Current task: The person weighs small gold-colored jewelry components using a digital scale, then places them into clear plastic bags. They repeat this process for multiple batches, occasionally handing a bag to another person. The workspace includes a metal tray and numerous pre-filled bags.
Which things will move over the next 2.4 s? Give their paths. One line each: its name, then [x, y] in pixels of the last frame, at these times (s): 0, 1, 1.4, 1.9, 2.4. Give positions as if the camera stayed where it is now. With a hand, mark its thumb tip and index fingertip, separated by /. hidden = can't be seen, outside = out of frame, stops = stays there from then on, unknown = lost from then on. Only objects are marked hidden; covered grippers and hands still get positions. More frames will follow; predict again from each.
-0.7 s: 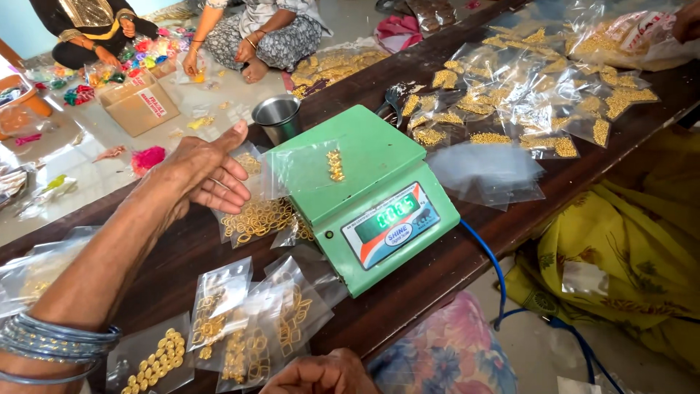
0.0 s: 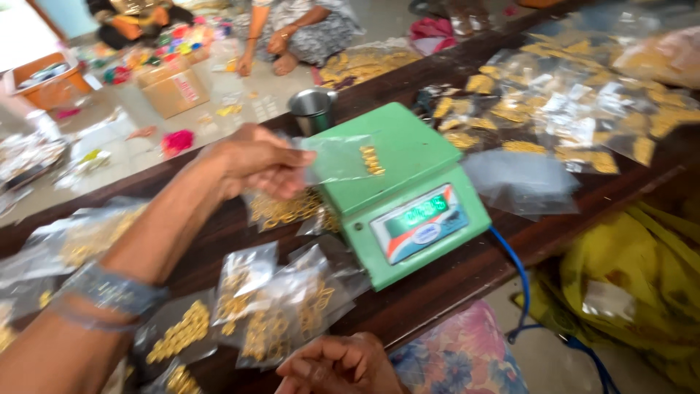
small clear bag with a few gold beads: [343, 160] outside outside stops
clear bag of round gold discs: [178, 331] [178, 331] [178, 331] [200, 320] [174, 296]
left hand: [309, 157]/[298, 171] outside [155, 299]/[133, 286] [182, 311]/[176, 296] [148, 279]/[147, 274]
right hand: [299, 366]/[289, 376] [290, 375]/[272, 382] [295, 365]/[280, 369] [320, 355]/[309, 355] [324, 344]/[315, 346]

